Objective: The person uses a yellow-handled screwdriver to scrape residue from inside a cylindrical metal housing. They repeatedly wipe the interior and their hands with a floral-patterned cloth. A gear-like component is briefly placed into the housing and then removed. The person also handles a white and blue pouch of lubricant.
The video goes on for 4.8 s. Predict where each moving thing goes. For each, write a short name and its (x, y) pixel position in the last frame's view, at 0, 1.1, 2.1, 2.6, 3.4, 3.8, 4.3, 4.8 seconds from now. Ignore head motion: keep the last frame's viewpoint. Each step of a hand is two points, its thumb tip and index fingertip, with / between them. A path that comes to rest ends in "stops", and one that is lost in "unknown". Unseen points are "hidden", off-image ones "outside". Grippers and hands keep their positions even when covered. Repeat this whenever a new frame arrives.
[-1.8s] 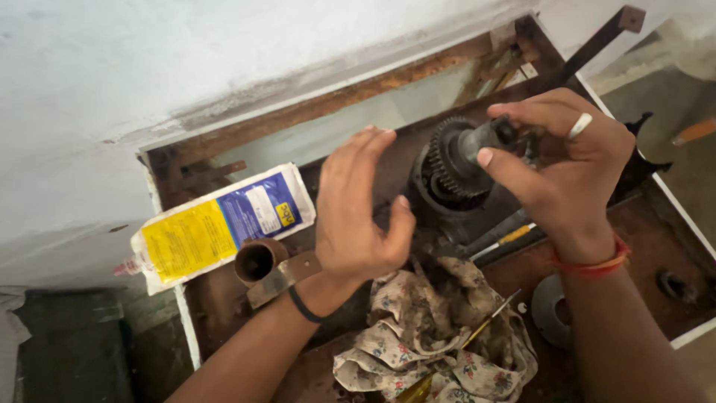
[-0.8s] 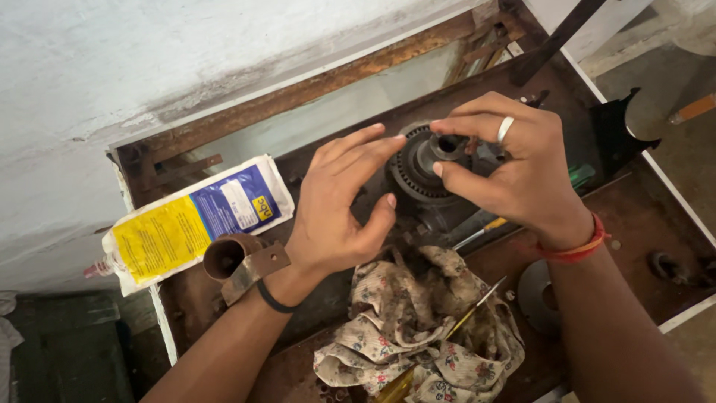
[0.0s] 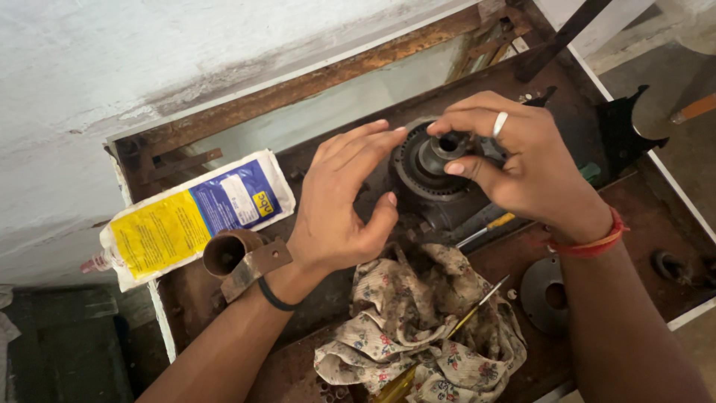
toothed metal gear with hollow shaft: (436, 159) (435, 156) (436, 157) (441, 156) (446, 159) (445, 155) (492, 117) (434, 175)
left hand: (387, 203)/(401, 134) (384, 203)/(393, 126) (382, 203)/(391, 127) (382, 202)/(391, 122) (381, 206)/(386, 117) (389, 196)/(396, 128) (413, 202)/(392, 121) (440, 239)/(385, 122)
right hand: (442, 169)/(434, 129) (425, 171)/(429, 133) (425, 177)/(430, 133) (425, 169)/(442, 129) (437, 165)/(453, 130) (441, 168)/(456, 126) (553, 80)/(546, 106) (467, 149)/(456, 167)

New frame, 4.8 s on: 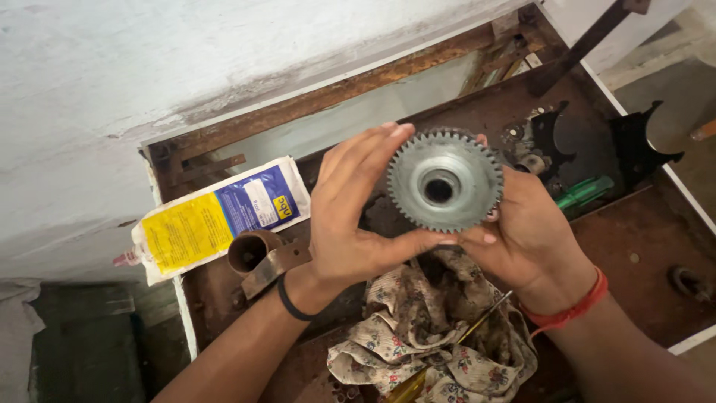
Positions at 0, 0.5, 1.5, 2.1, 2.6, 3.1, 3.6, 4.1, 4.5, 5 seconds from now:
toothed metal gear with hollow shaft: (444, 181) (396, 185) (392, 162) (385, 157) (404, 161) (473, 231) (466, 192) (466, 192) (466, 192) hidden
yellow, blue and white lubricant pouch: (220, 219) (220, 219) (197, 220) (480, 7) (522, 55) (530, 57) (526, 66) (462, 66) (442, 108) (455, 149)
left hand: (448, 241)/(400, 132) (434, 226)/(380, 145) (403, 240)/(372, 187) (419, 191)/(362, 132) (430, 204)/(381, 135) (450, 255)/(474, 191) (470, 244)/(416, 139) (468, 179)/(454, 136) (462, 161)/(471, 141) (435, 177)/(443, 148)
right hand: (476, 159)/(465, 175) (484, 143)/(479, 147) (267, 202)/(258, 185) (493, 25)/outside (505, 112)/(527, 72) (540, 103)/(556, 83) (538, 105)/(548, 86) (487, 140)/(494, 110) (483, 163)/(488, 136) (470, 170)/(474, 136)

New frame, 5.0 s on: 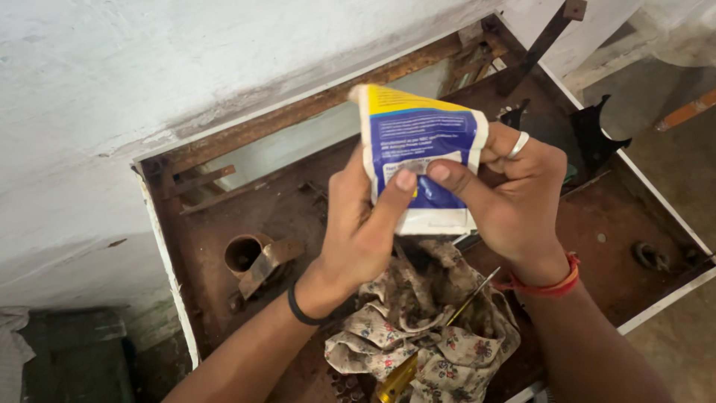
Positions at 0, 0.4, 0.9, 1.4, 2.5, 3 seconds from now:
yellow, blue and white lubricant pouch: (423, 146) (417, 155) (414, 160) (420, 171) (428, 225) (424, 234)
left hand: (407, 171)/(412, 145) (411, 165)/(416, 152) (411, 175)/(420, 155) (405, 181)/(410, 161) (407, 186)/(414, 167) (408, 193)/(413, 182)
right hand: (436, 163)/(437, 133) (426, 173)/(428, 145) (430, 173)/(438, 138) (427, 178)/(433, 144) (422, 184)/(423, 155) (424, 189)/(426, 165)

